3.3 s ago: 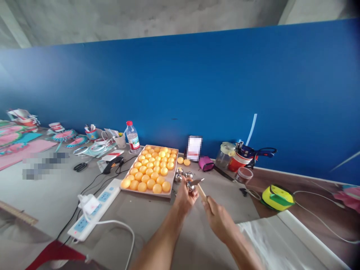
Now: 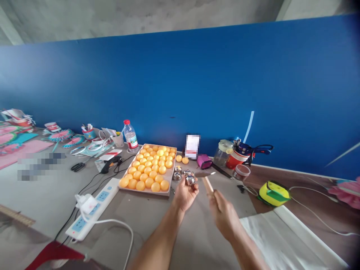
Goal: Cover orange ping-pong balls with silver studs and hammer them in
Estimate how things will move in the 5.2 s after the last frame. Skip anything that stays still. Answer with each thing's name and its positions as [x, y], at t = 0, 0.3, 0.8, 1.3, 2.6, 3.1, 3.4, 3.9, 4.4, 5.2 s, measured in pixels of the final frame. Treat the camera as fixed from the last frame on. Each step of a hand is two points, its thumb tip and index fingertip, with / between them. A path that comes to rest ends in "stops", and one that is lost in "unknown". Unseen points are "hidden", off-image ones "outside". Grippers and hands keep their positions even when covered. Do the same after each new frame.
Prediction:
wooden-handled hammer: [210, 189] [216, 187] [202, 191] [204, 192] [204, 190] [200, 192] [199, 193] [204, 191] [211, 188] [209, 188]

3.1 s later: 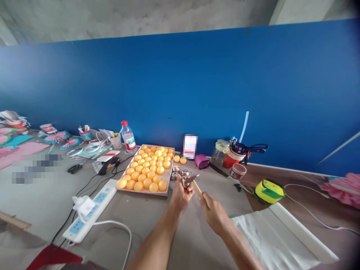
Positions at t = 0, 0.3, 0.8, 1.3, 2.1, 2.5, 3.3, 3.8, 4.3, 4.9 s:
wooden-handled hammer: [199, 191] [198, 193] [202, 190] [209, 187] [208, 188] [201, 191] [210, 186] [207, 187] [210, 190] [207, 191]
left hand: [181, 173]/[188, 178] [181, 173]/[189, 178] [182, 173]/[189, 178] [180, 173]/[189, 178] [185, 176]/[189, 177] [183, 174]/[189, 177] [182, 173]/[190, 178] [191, 180]/[189, 175] [191, 192]/[198, 182] [190, 184]/[193, 177]
right hand: [203, 197]/[204, 206] [202, 198]/[205, 207] [204, 196]/[204, 205] [207, 196]/[207, 204] [211, 193]/[209, 202] [205, 196]/[207, 205] [207, 196]/[208, 204] [208, 192]/[207, 200] [209, 193]/[206, 197] [209, 194]/[207, 191]

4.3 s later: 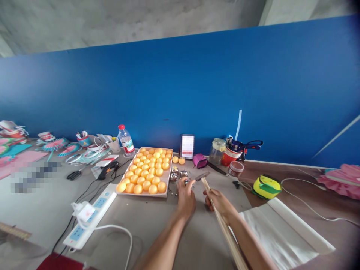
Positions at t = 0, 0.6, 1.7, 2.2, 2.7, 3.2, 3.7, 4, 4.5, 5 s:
wooden-handled hammer: [208, 189] [206, 190] [212, 199] stops
partly studded orange ping-pong ball: [175, 170] [175, 170] [179, 159] [190, 167] [192, 182] [189, 181] [182, 181] [180, 178] stops
left hand: [189, 192]/[196, 182] [188, 184]/[190, 177] [183, 167]/[182, 165] [188, 161]/[192, 162] [190, 185]/[190, 176] [190, 186]/[188, 176] [185, 184]/[182, 174] [179, 177]/[181, 173] stops
right hand: [207, 191]/[204, 196] [207, 193]/[205, 190] [206, 191]/[204, 182] [206, 191]/[204, 183] [207, 191]/[204, 185] [207, 192]/[204, 186] [206, 188]/[202, 184] [196, 184]/[192, 181] [194, 182]/[192, 185] [195, 184]/[192, 185]

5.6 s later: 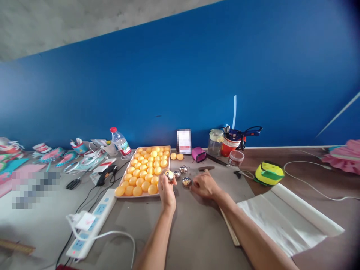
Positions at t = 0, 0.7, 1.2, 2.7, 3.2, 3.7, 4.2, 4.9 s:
partly studded orange ping-pong ball: [169, 175] [165, 177] [176, 177] [176, 174] [180, 175] stops
left hand: [164, 175]/[170, 174] [159, 177]/[165, 173] [173, 177]/[175, 173] [176, 176]/[173, 169] [178, 176]/[177, 169] [180, 177]/[179, 169] [181, 178]/[181, 170] [183, 179]/[180, 171]
right hand: [192, 183]/[198, 187] [182, 198]/[177, 200] [186, 193]/[180, 191] [189, 182]/[188, 182] [189, 174]/[187, 174] [185, 178]/[184, 178] [185, 178]/[186, 179] [185, 178]/[188, 179]

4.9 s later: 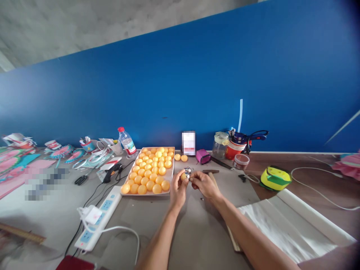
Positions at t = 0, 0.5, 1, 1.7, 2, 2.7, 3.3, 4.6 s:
partly studded orange ping-pong ball: [185, 177] [170, 171] [173, 172] [182, 174] [185, 175] [186, 175] [185, 176] [180, 175]
left hand: [188, 180]/[184, 172] [169, 172]/[166, 165] [172, 173]/[170, 167] [180, 176]/[179, 169] [183, 177]/[182, 170] [184, 177]/[184, 170] [182, 176]/[182, 169] [176, 175]/[177, 169]
right hand: [190, 178]/[192, 180] [187, 188]/[182, 187] [183, 196]/[179, 197] [194, 173]/[193, 174] [191, 175]/[191, 177] [190, 177]/[189, 179] stops

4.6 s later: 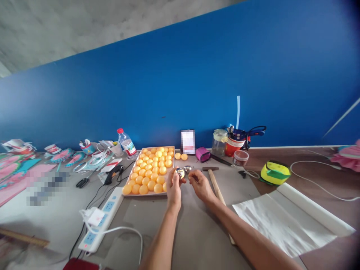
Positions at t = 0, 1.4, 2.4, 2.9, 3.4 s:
partly studded orange ping-pong ball: [180, 173] [188, 173] [182, 173] [183, 173] hidden
left hand: [176, 174]/[177, 168] [184, 177]/[185, 170] [181, 174]/[180, 167] [180, 174]/[179, 168] unknown
right hand: [190, 177]/[190, 177] [191, 176]/[193, 178] [202, 180]/[198, 181] [199, 181]/[194, 181] [202, 174]/[196, 167]

